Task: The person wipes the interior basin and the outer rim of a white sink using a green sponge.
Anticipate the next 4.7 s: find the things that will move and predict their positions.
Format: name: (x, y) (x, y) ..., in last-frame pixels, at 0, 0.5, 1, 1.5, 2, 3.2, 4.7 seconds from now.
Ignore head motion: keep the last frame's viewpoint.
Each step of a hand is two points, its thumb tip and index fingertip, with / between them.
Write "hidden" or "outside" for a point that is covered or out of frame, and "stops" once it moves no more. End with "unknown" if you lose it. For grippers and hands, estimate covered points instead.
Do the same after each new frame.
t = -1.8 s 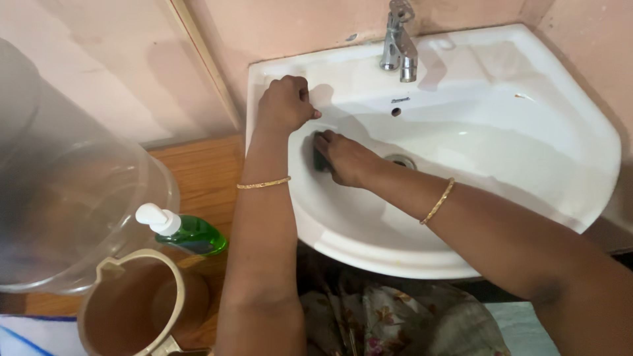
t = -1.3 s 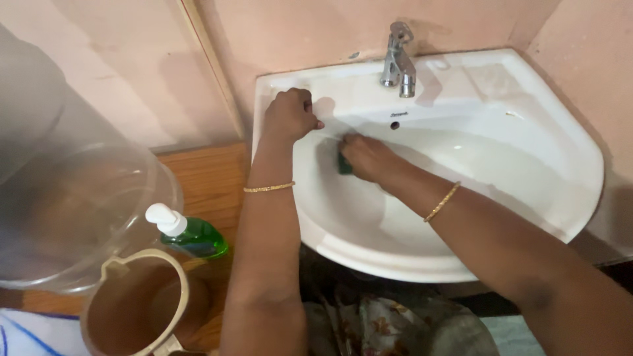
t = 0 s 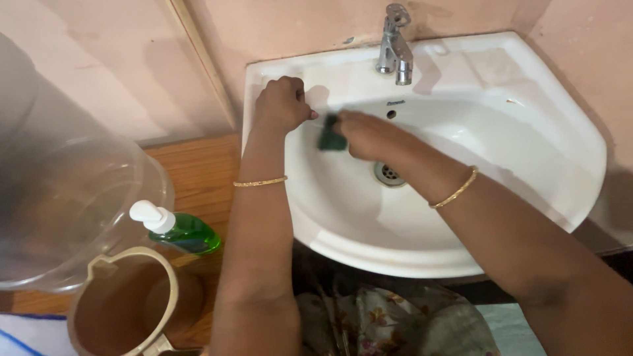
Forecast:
green sponge: (332, 133) (357, 153) (380, 159) (400, 154) (429, 169) (453, 206) (447, 206)
left hand: (316, 117)/(299, 108) (306, 112)/(311, 105) (370, 176)/(365, 151) (395, 176)/(388, 165) (422, 193)/(432, 176) (442, 221)/(450, 211) (436, 220)/(441, 217)
right hand: (358, 140)/(338, 135) (358, 163)/(363, 152) (451, 124)/(435, 120) (465, 114)/(444, 102) (448, 115)/(442, 106) stops

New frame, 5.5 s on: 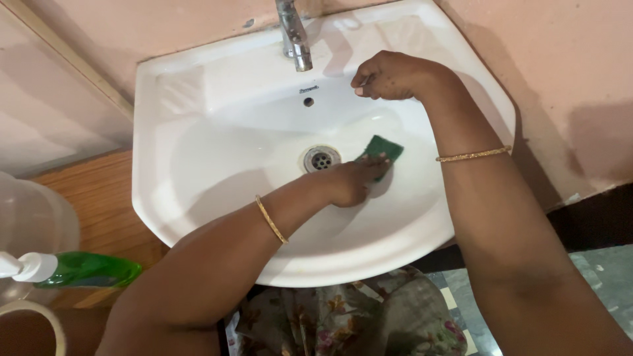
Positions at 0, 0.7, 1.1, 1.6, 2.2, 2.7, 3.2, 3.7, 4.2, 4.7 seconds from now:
green sponge: (381, 155) (352, 225) (357, 215) (250, 232) (264, 222) (367, 188) (290, 205) (271, 187) (376, 185) (278, 146)
left hand: (372, 192)/(398, 161) (344, 228)/(366, 233) (339, 224)/(358, 225) (268, 236)/(238, 231) (280, 229)/(249, 222) (344, 198)/(356, 198) (306, 204)/(292, 195) (266, 189)/(266, 186) (365, 215)/(367, 202) (285, 169)/(292, 151)

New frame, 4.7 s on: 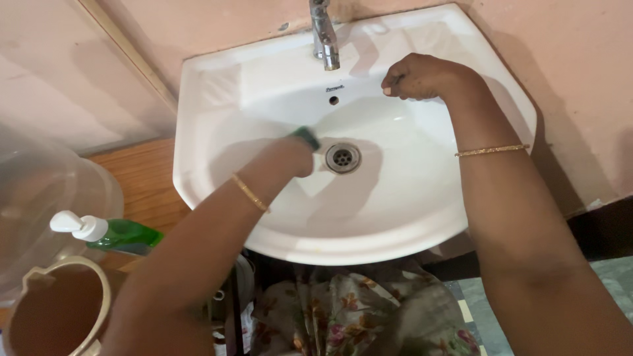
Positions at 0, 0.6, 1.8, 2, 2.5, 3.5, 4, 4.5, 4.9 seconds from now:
green sponge: (305, 139) (334, 213) (301, 220) (281, 222) (233, 220) (231, 213) (245, 230) (320, 247) (280, 242)
left hand: (310, 161)/(317, 145) (347, 218)/(332, 213) (160, 220)/(130, 187) (156, 223)/(124, 189) (160, 239)/(128, 192) (166, 240)/(134, 195) (171, 238)/(143, 195) (264, 204)/(254, 183) (257, 205)/(256, 193)
right hand: (386, 93)/(387, 88) (388, 91)/(387, 88) (289, 225)/(287, 210) (274, 227)/(262, 213) (244, 231)/(236, 225) (254, 242)/(233, 230) (268, 259)/(248, 244) (339, 270)/(323, 259) (299, 262)/(283, 253)

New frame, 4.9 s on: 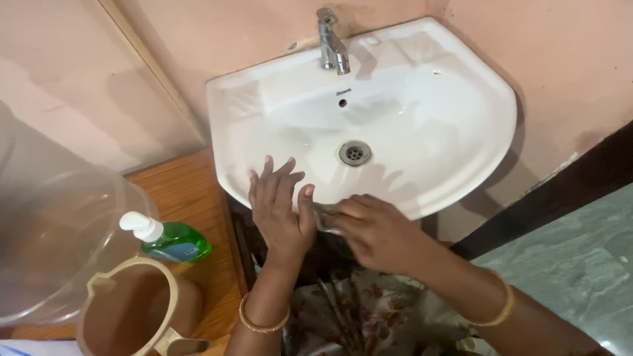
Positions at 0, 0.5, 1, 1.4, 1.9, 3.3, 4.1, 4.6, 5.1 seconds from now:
green sponge: (326, 217) (346, 210) (404, 192) (376, 204) (364, 205) (461, 156) (390, 202) (399, 197) (367, 208)
left hand: (309, 182)/(303, 175) (328, 189)/(319, 180) (340, 197)/(324, 186) (337, 196)/(325, 183) stops
right hand: (345, 232)/(330, 225) (359, 225)/(348, 215) (399, 215)/(401, 207) (378, 230)/(378, 221) (367, 231)/(371, 225) (477, 162)/(478, 156) (408, 215)/(399, 197) (417, 215)/(407, 200) (390, 228)/(378, 210)

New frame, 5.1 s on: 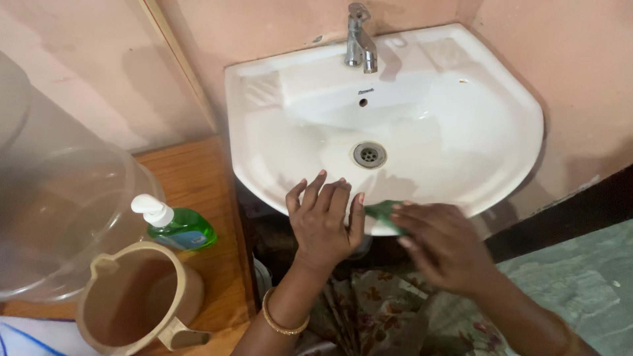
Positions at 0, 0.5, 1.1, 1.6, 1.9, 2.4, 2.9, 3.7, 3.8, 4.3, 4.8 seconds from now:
green sponge: (386, 215) (362, 219) (346, 211) (409, 212) (351, 217) (483, 179) (355, 214) (261, 149) (260, 148) (252, 159) (247, 163)
left hand: (356, 196)/(347, 186) (356, 195)/(349, 189) (355, 204)/(342, 179) (356, 206)/(342, 178) (359, 209)/(341, 181) (363, 207)/(343, 182) (369, 243)/(341, 185) (246, 198)/(217, 177) (252, 195)/(223, 173) (250, 199)/(224, 171) (246, 204)/(227, 176)
right hand: (407, 236)/(397, 217) (376, 246)/(372, 228) (367, 244)/(362, 225) (414, 230)/(414, 217) (373, 245)/(362, 221) (493, 184)/(493, 175) (367, 219)/(362, 212) (267, 158)/(244, 149) (269, 158)/(245, 149) (275, 169)/(239, 163) (266, 175)/(237, 169)

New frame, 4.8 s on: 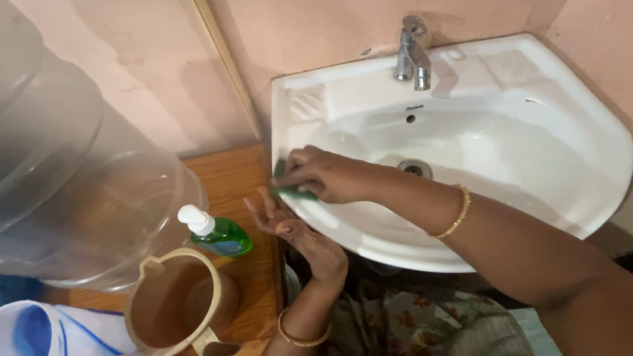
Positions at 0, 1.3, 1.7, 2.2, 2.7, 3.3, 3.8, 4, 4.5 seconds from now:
green sponge: (287, 181) (346, 213) (331, 193) (348, 209) (323, 170) (346, 205) (326, 169) (340, 193) (342, 195)
left hand: (283, 228)/(265, 196) (312, 220)/(297, 176) (318, 217)/(326, 195) (315, 216)/(326, 199) (323, 207)/(326, 191) (342, 199)/(334, 213) (344, 197)/(335, 204) stops
right hand: (305, 194)/(276, 187) (348, 197)/(335, 201) (327, 190)/(322, 181) (346, 194)/(335, 197) (338, 170)/(316, 167) (349, 194)/(333, 198) (342, 172)/(322, 171) (346, 187)/(332, 190) (342, 185)/(330, 187)

